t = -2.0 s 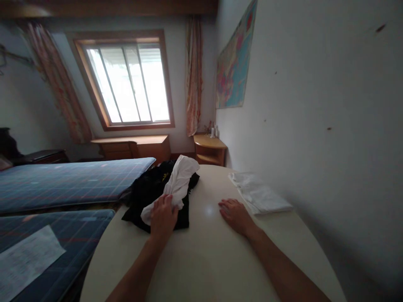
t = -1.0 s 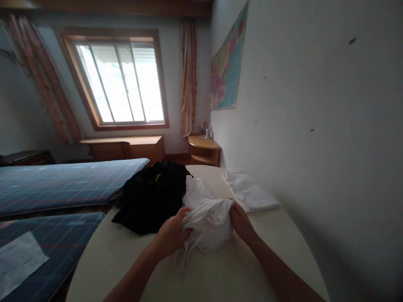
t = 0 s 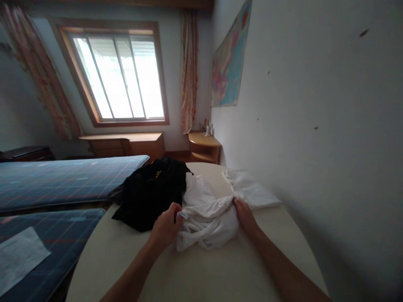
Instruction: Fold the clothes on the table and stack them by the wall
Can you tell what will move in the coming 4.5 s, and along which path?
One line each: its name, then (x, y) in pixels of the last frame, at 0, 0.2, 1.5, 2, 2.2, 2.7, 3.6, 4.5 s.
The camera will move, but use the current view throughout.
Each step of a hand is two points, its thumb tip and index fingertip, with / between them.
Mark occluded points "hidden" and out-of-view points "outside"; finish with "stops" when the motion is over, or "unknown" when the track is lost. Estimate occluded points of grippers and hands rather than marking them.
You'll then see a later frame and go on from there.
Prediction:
left hand: (180, 215)/(182, 214) (180, 216)/(181, 214) (192, 245)/(192, 211) (182, 207)/(181, 200) (187, 214)/(188, 210) (180, 209)/(179, 200) (192, 221)/(193, 222) (168, 208)/(172, 206)
right hand: (234, 198)/(232, 206) (231, 197)/(231, 204) (233, 195)/(230, 198) (229, 205)/(230, 193) (223, 210)/(221, 203) (248, 193)/(246, 192) (231, 203)/(226, 196) (228, 208)/(226, 196)

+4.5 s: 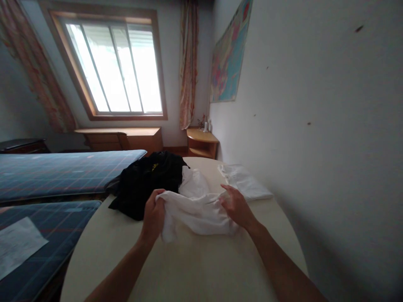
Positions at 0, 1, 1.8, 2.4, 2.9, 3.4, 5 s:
white T-shirt: (195, 208) (189, 210) (188, 211) (192, 210) (195, 209) (193, 223) (204, 217)
left hand: (164, 197)/(167, 195) (176, 198)/(176, 197) (175, 197)/(177, 196) (179, 201)/(182, 201) (178, 206)/(175, 194) (183, 238)/(188, 232) (193, 211)/(197, 211)
right hand: (221, 198)/(220, 187) (206, 214)/(206, 197) (205, 205)/(209, 201) (214, 194)/(215, 196) (233, 187)/(236, 181) (202, 229)/(204, 228) (229, 181)/(226, 181)

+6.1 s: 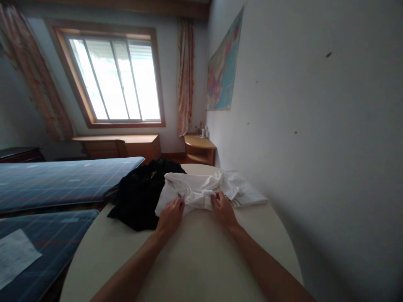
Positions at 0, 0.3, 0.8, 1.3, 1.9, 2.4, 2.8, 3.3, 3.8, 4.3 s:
white T-shirt: (195, 191) (196, 202) (195, 202) (193, 201) (189, 204) (194, 205) (192, 211) (189, 211) (187, 215) (195, 222)
left hand: (182, 205)/(184, 207) (170, 208)/(172, 206) (175, 218)/(183, 215) (181, 217)/(185, 213) (164, 207)/(167, 204) (165, 204)/(164, 200) (154, 199)/(151, 197) (161, 204)/(160, 195) (157, 204)/(155, 195) (191, 250)/(191, 252)
right hand: (212, 196)/(211, 196) (228, 201)/(224, 195) (220, 211)/(215, 208) (208, 224)/(201, 214) (210, 234)/(207, 230) (241, 195)/(237, 199) (237, 199)/(234, 206) (215, 245)/(211, 234) (210, 246)/(214, 245) (216, 248)/(213, 247)

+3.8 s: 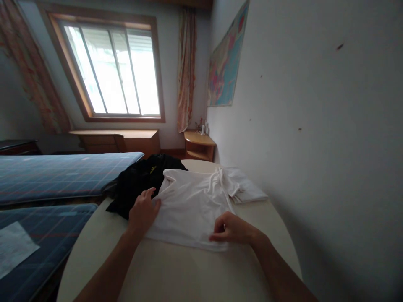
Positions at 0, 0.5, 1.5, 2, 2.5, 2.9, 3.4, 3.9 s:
white T-shirt: (188, 210) (195, 217) (200, 249) (200, 264) (198, 271) stops
left hand: (157, 198)/(155, 189) (191, 244)/(192, 246) (163, 192)/(165, 189) (165, 224)/(159, 234) (169, 232)/(161, 242) (173, 237)/(176, 235) (171, 226)/(171, 223) (171, 236)/(175, 237)
right hand: (211, 240)/(214, 240) (216, 242)/(213, 242) (235, 195)/(233, 198) (244, 222)/(250, 235) (238, 221)/(240, 227) (236, 235)/(234, 234) (231, 235)/(231, 230) (233, 235)/(230, 234)

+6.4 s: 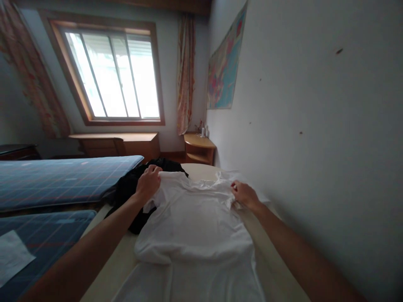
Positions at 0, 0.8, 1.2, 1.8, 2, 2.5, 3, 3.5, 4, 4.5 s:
white T-shirt: (194, 235) (199, 242) (203, 245) (202, 247) (202, 247) (197, 250) (198, 250) (203, 249) (200, 257) (202, 254)
left hand: (159, 175)/(162, 172) (190, 210)/(190, 202) (198, 226)/(201, 223) (202, 249)/(198, 232) (201, 224)/(197, 222) (206, 247)/(213, 237) (208, 260)/(209, 240) (203, 217)/(204, 217) (209, 256)/(209, 236) (203, 231)/(203, 226)
right hand: (233, 188)/(231, 188) (209, 210)/(214, 198) (215, 214)/(212, 209) (204, 209)/(209, 204) (208, 207)/(208, 203) (210, 216)/(207, 215) (207, 234)/(208, 219) (208, 212)/(208, 208) (212, 237)/(210, 228) (208, 234)/(208, 221)

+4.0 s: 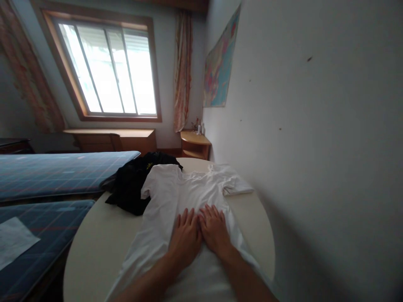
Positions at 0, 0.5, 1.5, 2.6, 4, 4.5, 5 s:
white T-shirt: (190, 232) (193, 229) (199, 214) (200, 211) (199, 212) stops
left hand: (197, 229)/(199, 215) (193, 211)/(194, 208) (201, 193)/(199, 182) (218, 197)/(216, 184) (205, 188)/(207, 179) (207, 193)/(207, 184) (196, 179)/(195, 175)
right hand: (201, 216)/(200, 210) (198, 213)/(199, 204) (232, 178)/(234, 178) (229, 176)/(230, 168) (212, 190)/(211, 190) (210, 195)/(212, 194) (207, 195)/(206, 188)

